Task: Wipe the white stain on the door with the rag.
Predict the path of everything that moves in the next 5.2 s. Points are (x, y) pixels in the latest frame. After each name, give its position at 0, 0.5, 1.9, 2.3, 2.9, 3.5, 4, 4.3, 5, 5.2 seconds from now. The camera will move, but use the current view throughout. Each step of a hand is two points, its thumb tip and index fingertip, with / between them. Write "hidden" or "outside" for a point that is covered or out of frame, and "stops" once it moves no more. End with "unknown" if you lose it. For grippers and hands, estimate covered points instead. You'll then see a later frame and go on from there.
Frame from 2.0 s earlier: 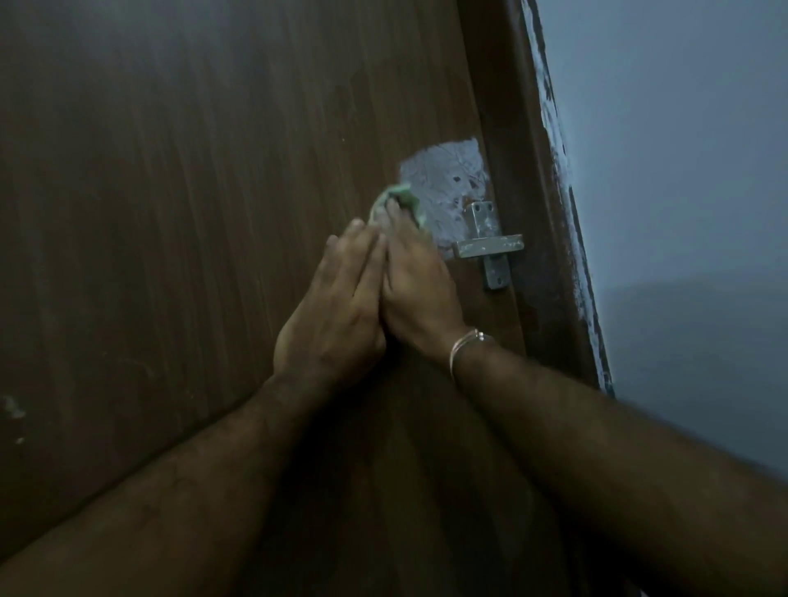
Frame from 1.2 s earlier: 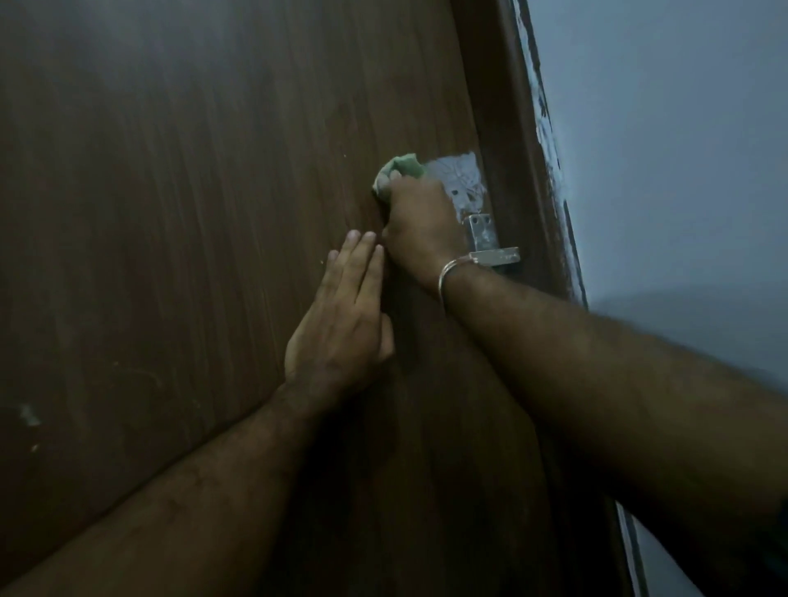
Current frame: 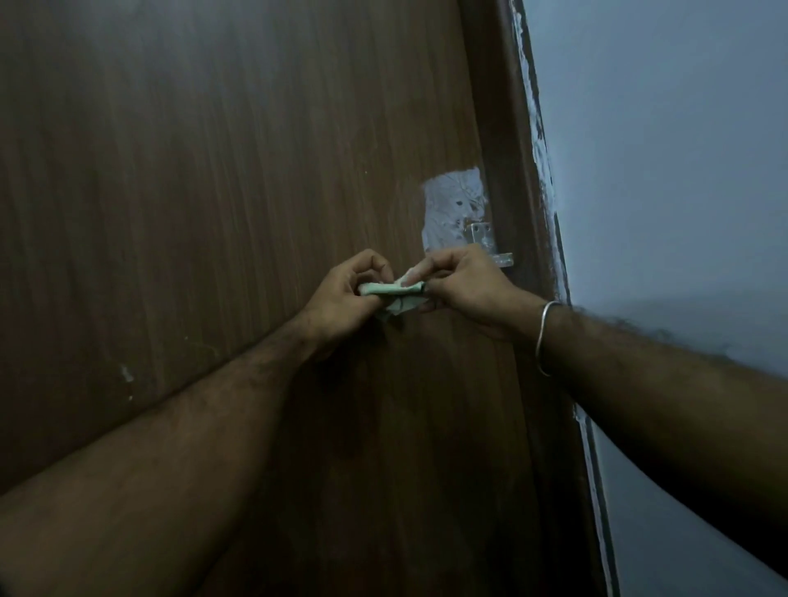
light green rag: (396, 292) (422, 268) (440, 166) (471, 151) (462, 187) (437, 194) (433, 202) (430, 223) (455, 249) (464, 255)
left hand: (386, 299)/(392, 288) (419, 277)/(414, 265) (400, 253)/(415, 206) (399, 250)/(415, 203) (397, 250)/(416, 203) (393, 248)/(402, 206) (398, 250)/(409, 212) (406, 247)/(407, 214) stops
right hand: (424, 289)/(408, 288) (446, 238)/(440, 232) (448, 159)/(442, 154) (475, 166)/(472, 159) (467, 198)/(457, 168) (404, 234)/(420, 196) (403, 242)/(422, 202) (411, 271)/(425, 227) (426, 289)/(444, 253) (437, 289)/(455, 264)

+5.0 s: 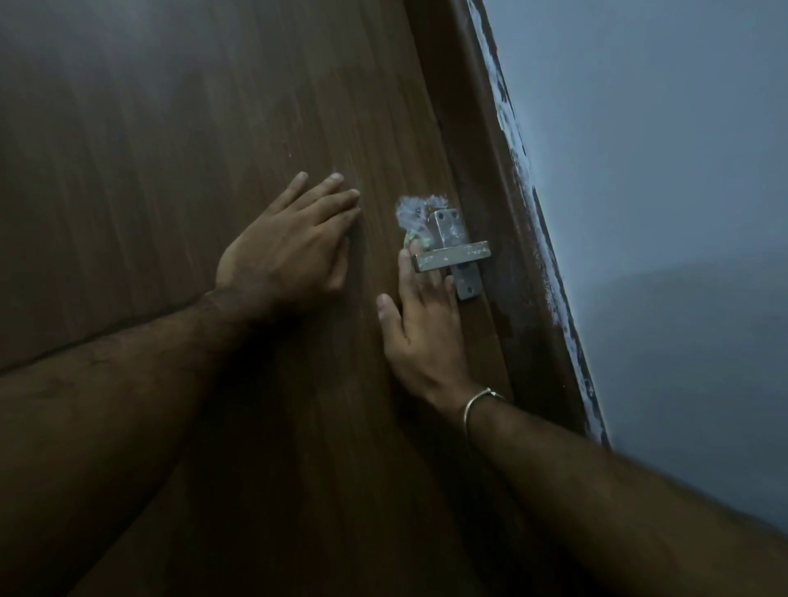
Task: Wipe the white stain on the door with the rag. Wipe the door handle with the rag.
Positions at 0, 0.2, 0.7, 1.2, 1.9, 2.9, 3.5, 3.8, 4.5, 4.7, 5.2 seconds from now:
light green rag: (416, 241) (429, 249) (360, 201) (326, 128) hidden (395, 198) (415, 197) (396, 223) (404, 215) (388, 196) (376, 167)
left hand: (348, 240)/(349, 205) (348, 241)/(349, 204) (326, 214)/(331, 179) (325, 214)/(323, 160) (327, 226)/(324, 184) (363, 230)/(362, 198) (366, 242)/(369, 213) (365, 240)/(374, 201) (364, 239)/(377, 201) (351, 198)/(376, 175) (399, 162)/(379, 159)
right hand: (384, 296)/(403, 249) (399, 294)/(420, 261) (321, 263)/(349, 203) (328, 153)/(316, 163) (321, 174)/(322, 162) (409, 191)/(403, 183) (428, 200)/(416, 197) (406, 222)/(396, 215) (410, 217)/(401, 211) (394, 212)/(391, 204) (397, 149)/(394, 165)

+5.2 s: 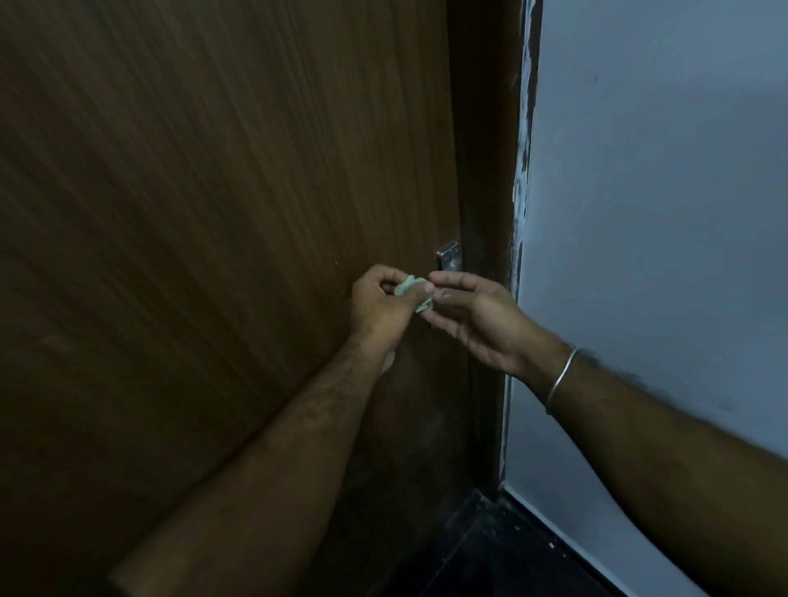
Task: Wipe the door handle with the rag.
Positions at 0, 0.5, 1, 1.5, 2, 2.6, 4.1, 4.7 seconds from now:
light green rag: (414, 291) (443, 290) (445, 311) (447, 315) (455, 329) (450, 350) (446, 348) (462, 279)
left hand: (430, 282)/(415, 277) (438, 284)/(421, 274) (442, 292)/(434, 287) (425, 294)/(432, 280) (433, 305)/(433, 288) (444, 345)/(443, 333) (424, 330)/(421, 308) (425, 326)/(433, 315)
right hand: (435, 297)/(426, 279) (471, 297)/(465, 293) (451, 308)/(444, 288) (470, 284)/(447, 296) (465, 319)/(467, 308) (463, 348)/(457, 338) (460, 345)/(447, 339) (471, 291)/(464, 286)

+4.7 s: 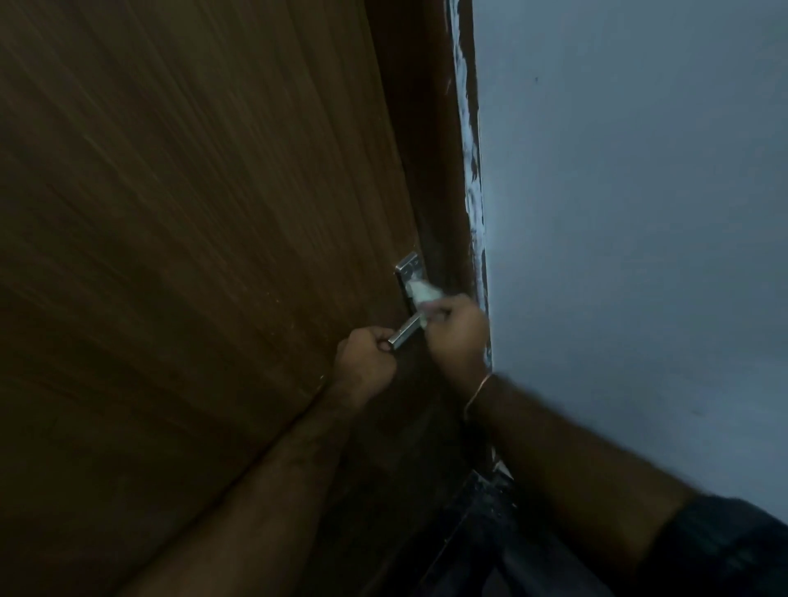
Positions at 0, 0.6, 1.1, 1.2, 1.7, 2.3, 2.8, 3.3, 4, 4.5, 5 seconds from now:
light green rag: (424, 295) (416, 378) (408, 303) (390, 322) (422, 364) (418, 266) (412, 271) (400, 255) (430, 266) (409, 252) (464, 345)
left hand: (388, 348)/(397, 334) (404, 348)/(403, 329) (372, 339)/(381, 328) (366, 338)/(377, 327) (370, 346)/(379, 320) (393, 332)/(392, 334) (395, 334)/(395, 336) stops
right hand: (433, 308)/(426, 302) (413, 369)/(405, 359) (418, 329)/(403, 313) (403, 345)/(389, 327) (445, 369)/(433, 359) (419, 281)/(417, 263) (417, 278)/(411, 267) (403, 274)/(391, 262) (437, 278)/(430, 265) (416, 275)/(404, 265) (466, 348)/(458, 340)

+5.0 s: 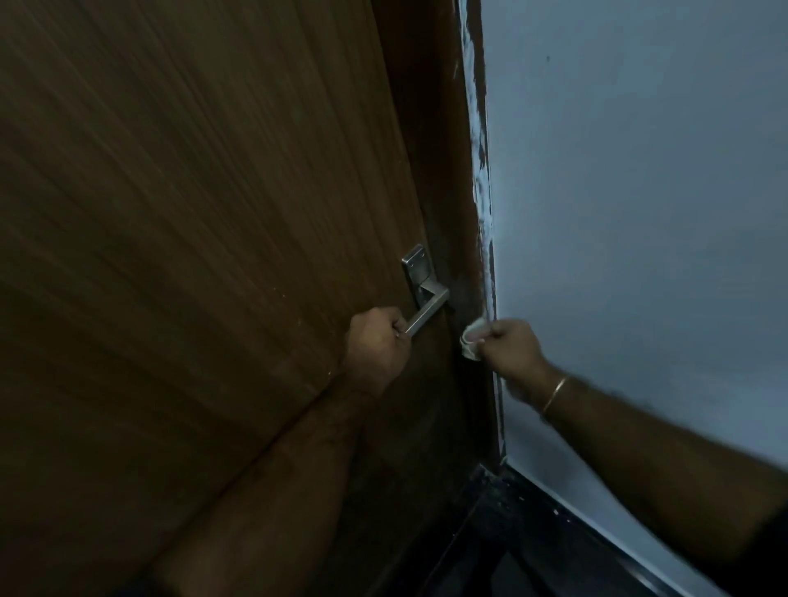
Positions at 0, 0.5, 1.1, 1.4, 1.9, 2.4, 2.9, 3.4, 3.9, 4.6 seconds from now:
light green rag: (473, 338) (418, 303) (413, 303) (457, 300) (446, 284) (434, 268) (420, 279) (390, 385) (378, 397) (268, 289)
left hand: (401, 329)/(406, 330) (404, 328)/(407, 328) (402, 327)/(407, 327) (400, 327)/(404, 327) (405, 329)/(403, 330) (399, 329)/(406, 330) (395, 328)/(404, 327) (381, 339)/(384, 311) (363, 332)/(372, 317) (285, 169)/(325, 162)
right hand: (474, 341)/(466, 333) (417, 311)/(421, 299) (416, 314)/(414, 302) (458, 308)/(462, 297) (395, 301)/(404, 304) (454, 293)/(437, 283) (430, 295)/(419, 281) (386, 370)/(384, 363) (378, 379)/(380, 369) (290, 304)/(282, 273)

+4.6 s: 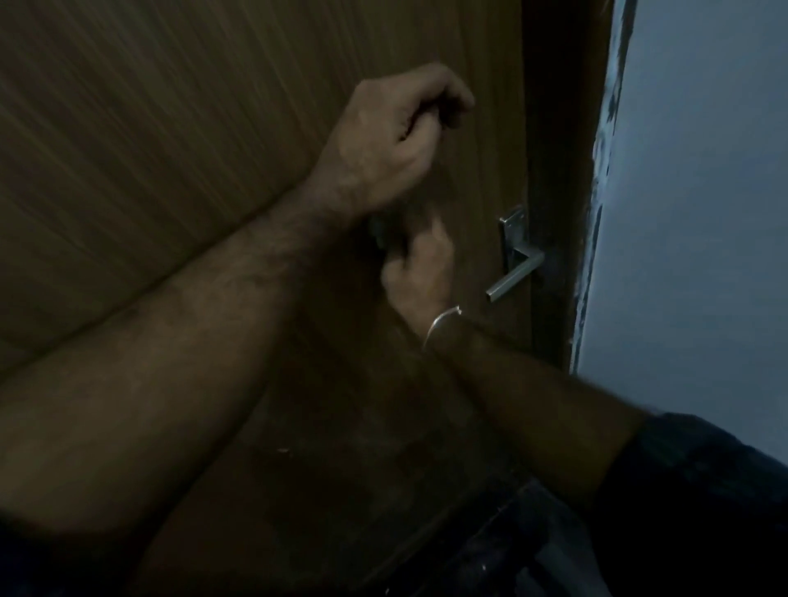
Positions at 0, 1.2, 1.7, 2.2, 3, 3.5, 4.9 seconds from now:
light green rag: (378, 231) hidden (548, 271) (501, 215) (537, 236) (514, 298) (513, 232)
left hand: (424, 107)/(459, 102) (464, 311)/(486, 277) (465, 306)/(486, 275) (464, 305)/(484, 272) (471, 311)/(488, 274) (503, 286)/(507, 266) (477, 271)/(489, 288)
right hand: (396, 247)/(392, 218) (519, 293)/(516, 277) (552, 273)/(566, 265) (509, 235)/(499, 227) (546, 250)/(527, 237) (501, 307)/(501, 299) (507, 248)/(499, 236)

